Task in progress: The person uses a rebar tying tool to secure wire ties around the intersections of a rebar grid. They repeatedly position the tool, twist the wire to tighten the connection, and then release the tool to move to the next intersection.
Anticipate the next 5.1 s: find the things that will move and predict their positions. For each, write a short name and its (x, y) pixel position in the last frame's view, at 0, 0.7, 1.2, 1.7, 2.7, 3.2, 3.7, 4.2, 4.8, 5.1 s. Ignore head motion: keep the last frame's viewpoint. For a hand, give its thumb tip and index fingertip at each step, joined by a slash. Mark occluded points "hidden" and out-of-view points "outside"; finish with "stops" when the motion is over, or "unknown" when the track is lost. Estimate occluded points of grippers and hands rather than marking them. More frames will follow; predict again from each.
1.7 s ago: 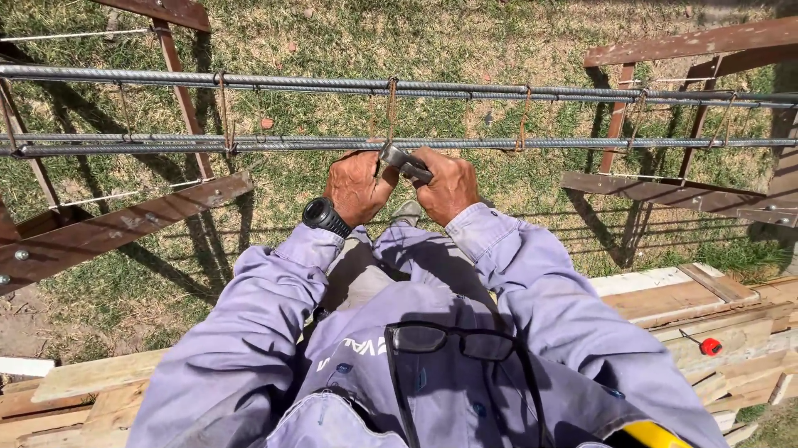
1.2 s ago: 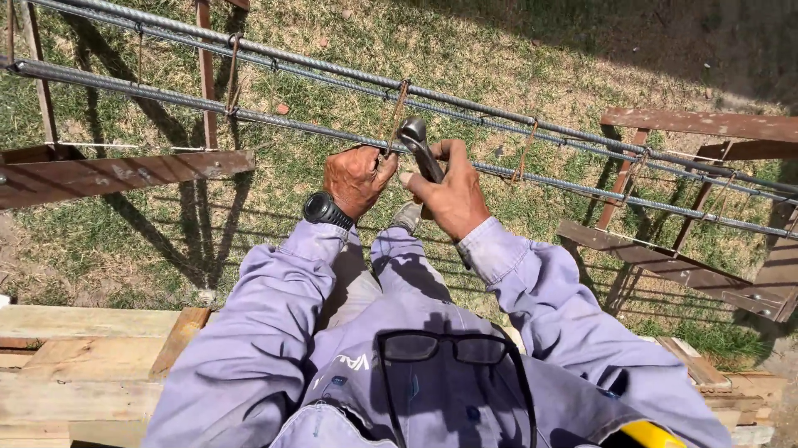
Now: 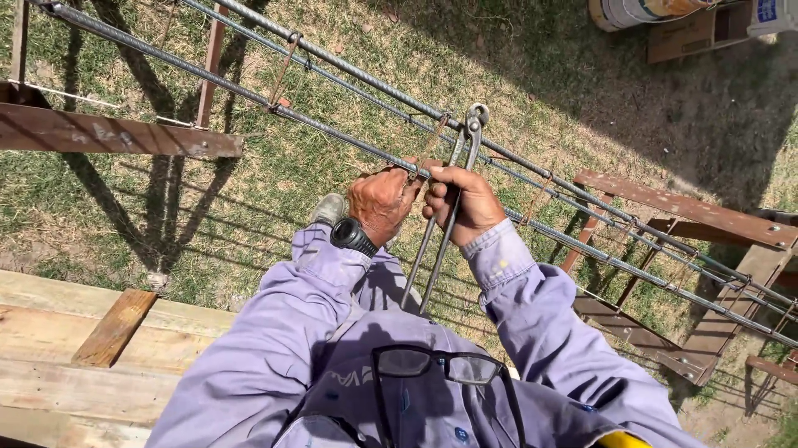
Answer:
long steel tying pincers: (450, 197) (451, 200) (445, 202) (440, 193) (429, 162) (426, 157) (428, 161) (456, 282) (402, 277) (402, 276)
bundle of tie wire: hidden hidden hidden (394, 231) (364, 254) (346, 267) (375, 285) (356, 266) stops
left hand: (415, 179)/(405, 172) (416, 180)/(418, 160) (415, 179)/(416, 168) (399, 190)/(404, 173) (418, 229)/(400, 188) (413, 207)/(401, 200) (422, 215)/(422, 191) (408, 223)/(407, 183) (409, 229)/(402, 188) (410, 230)/(402, 190)
right hand: (432, 168)/(424, 165) (449, 153)/(431, 155) (435, 160)/(429, 160) (413, 175)/(424, 171) (404, 169)/(416, 165) (406, 169)/(415, 166) (404, 169)/(414, 163) (438, 305)/(429, 303) (402, 306)/(389, 270) (403, 303)/(389, 268)

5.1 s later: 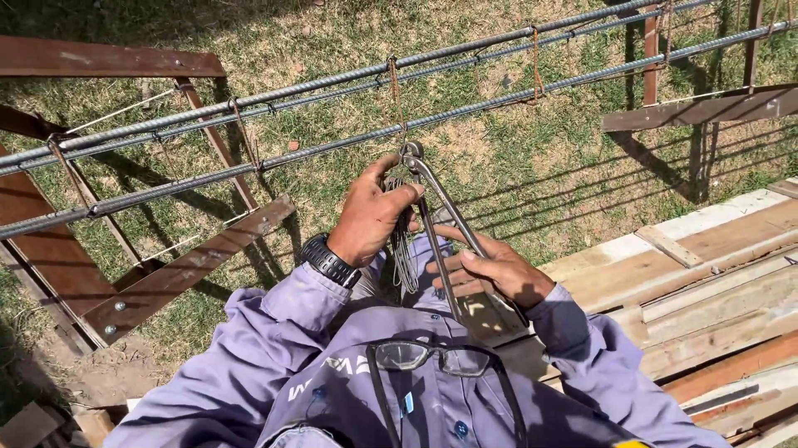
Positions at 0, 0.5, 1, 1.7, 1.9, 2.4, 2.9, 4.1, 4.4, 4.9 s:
long steel tying pincers: (449, 228) (444, 226) (439, 190) (450, 207) (451, 217) (456, 202) (437, 208) (425, 197) (429, 225) (428, 201)
bundle of tie wire: (401, 243) (407, 240) (420, 190) (461, 220) (463, 225) (486, 216) (458, 234) (414, 204) (427, 238) (466, 263)
left hand: (422, 188)/(400, 158) (427, 190)/(405, 165) (453, 178)/(404, 162) (448, 161)/(440, 170) (450, 171)/(444, 177) (481, 166)/(450, 174) (465, 184)/(459, 192) (449, 195)/(435, 200) (439, 213)/(436, 217) (478, 224)/(461, 228)
right hand: (462, 251)/(436, 228) (440, 253)/(432, 265) (441, 230)/(456, 226) (468, 262)/(476, 248) (481, 291)/(470, 291) (487, 253)/(508, 273) (461, 270)/(468, 261) (449, 259)/(454, 255) (416, 295)/(421, 295) (438, 263)/(445, 252)

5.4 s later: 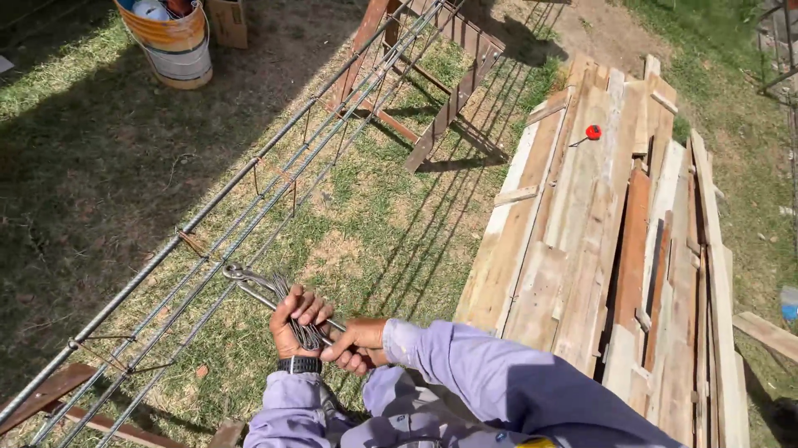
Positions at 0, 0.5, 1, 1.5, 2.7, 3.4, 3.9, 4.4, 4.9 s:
long steel tying pincers: (287, 305) (302, 301) (298, 317) (298, 327) (303, 333) (390, 333) (456, 282) (520, 248) (476, 181)
bundle of tie wire: (301, 321) (318, 300) (291, 329) (292, 339) (166, 360) (335, 372) (375, 320) (428, 279) (388, 271)
left hand: (293, 298)/(297, 295) (309, 278)/(296, 294) (299, 303)/(300, 286) (249, 308)/(288, 317) (187, 342)/(168, 359) (348, 379)/(347, 400) (379, 326)/(376, 295) (430, 257)/(434, 283) (428, 263)/(419, 299)
right hand: (325, 360)/(330, 355) (351, 333)/(352, 316) (335, 361)/(334, 353) (328, 348)/(320, 348) (340, 359)/(347, 363) (370, 353)/(366, 347) (440, 285)/(437, 283) (511, 228)/(509, 232) (454, 186)/(460, 189)

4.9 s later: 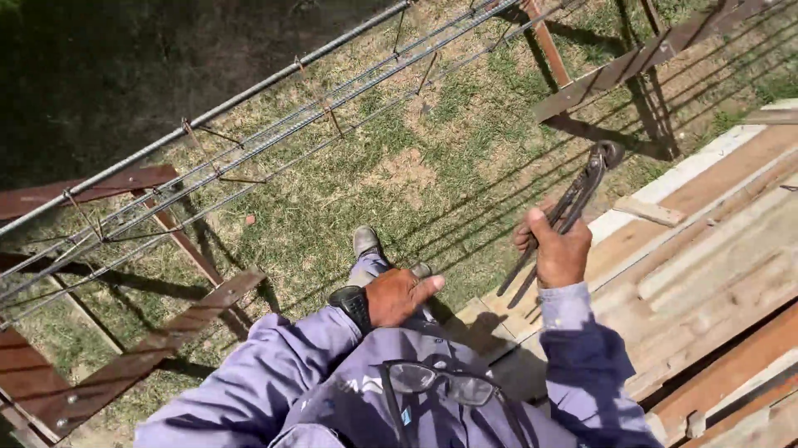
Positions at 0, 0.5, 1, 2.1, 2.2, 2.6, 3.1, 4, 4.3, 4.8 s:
long steel tying pincers: (561, 218) (433, 148) (373, 84) (391, 82) (392, 82) (361, 90) (353, 57) (329, 58) (337, 57) (352, 72)
bundle of tie wire: (391, 264) (358, 232) (328, 203) (335, 130) (334, 131) hidden hidden hidden hidden hidden
left hand: (437, 282)/(412, 308) (367, 209)/(375, 214) (326, 179)/(331, 176) (335, 123)/(348, 127) (336, 123)/(349, 128) (346, 116)/(341, 123) (343, 116)/(341, 127) (342, 118)/(337, 120) (340, 115)/(327, 106) (341, 115)/(330, 107)
right hand: (529, 209)/(535, 216) (402, 151)/(413, 152) (352, 94)/(354, 78) (367, 92)/(362, 80) (367, 90)/(362, 81) (339, 106)/(337, 101) (330, 73)/(325, 73) (298, 55)/(302, 66) (305, 46)/(306, 66) (327, 89)/(330, 93)

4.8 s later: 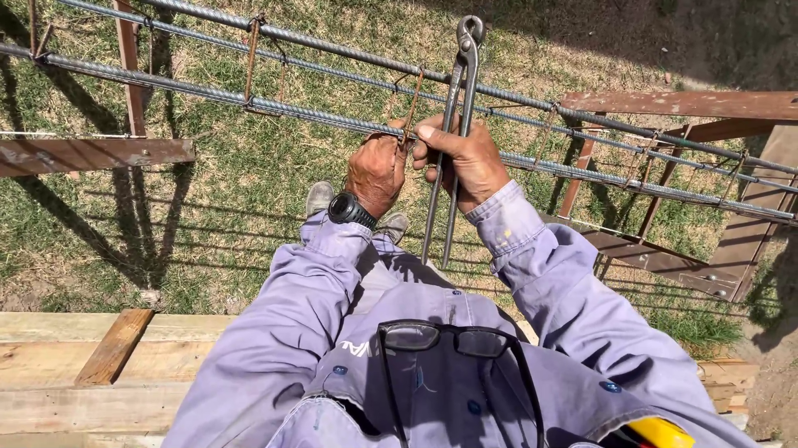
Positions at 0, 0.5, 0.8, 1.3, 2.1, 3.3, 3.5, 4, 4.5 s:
long steel tying pincers: (454, 133) (425, 156) (419, 154) (456, 151) (443, 157) (435, 161) (434, 156) (434, 149) (431, 144)
bundle of tie wire: hidden hidden hidden hidden hidden hidden hidden (380, 233) (398, 263)
left hand: (404, 141)/(401, 127) (400, 151)/(395, 144) (414, 158)/(397, 147) (413, 143)/(393, 152) (407, 143)/(398, 149) (398, 142)/(406, 133) (397, 144)/(403, 142) (381, 170)/(386, 159) (404, 179)/(414, 175)
right hand: (419, 128)/(417, 128) (419, 166)/(423, 158) (421, 168)/(425, 157) (429, 158)/(439, 141) (425, 126)/(416, 114) (417, 125)/(413, 123) (406, 144)/(408, 129) (398, 146)/(414, 131) (393, 141)/(412, 131)

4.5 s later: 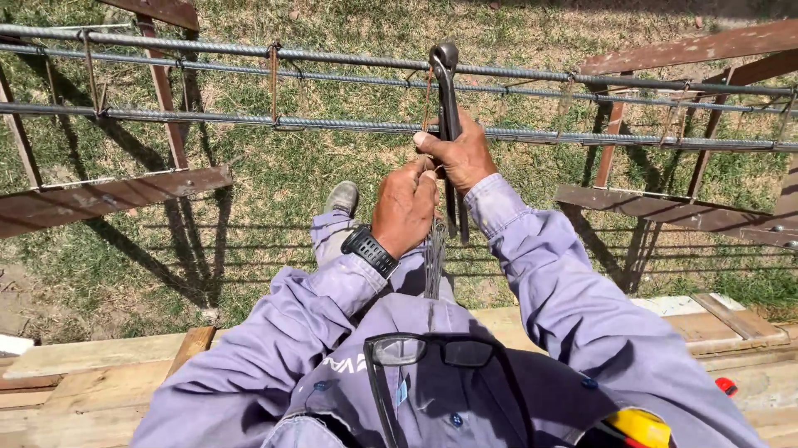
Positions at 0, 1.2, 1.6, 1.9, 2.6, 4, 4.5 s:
long steel tying pincers: (450, 134) (515, 170) (470, 232) (467, 221) (447, 239) (430, 230) (431, 224)
left hand: (428, 172)/(437, 167) (427, 164)/(443, 172) (435, 162)/(445, 186) (435, 158)/(439, 188) (433, 171)/(429, 203) (454, 190)/(447, 194) (476, 176)/(451, 191)
right hand: (413, 137)/(431, 125) (487, 194)/(493, 191) (451, 240)/(451, 233) (439, 227)/(445, 222) (438, 250)/(430, 268) (388, 301)/(412, 306) (405, 279)/(426, 273)

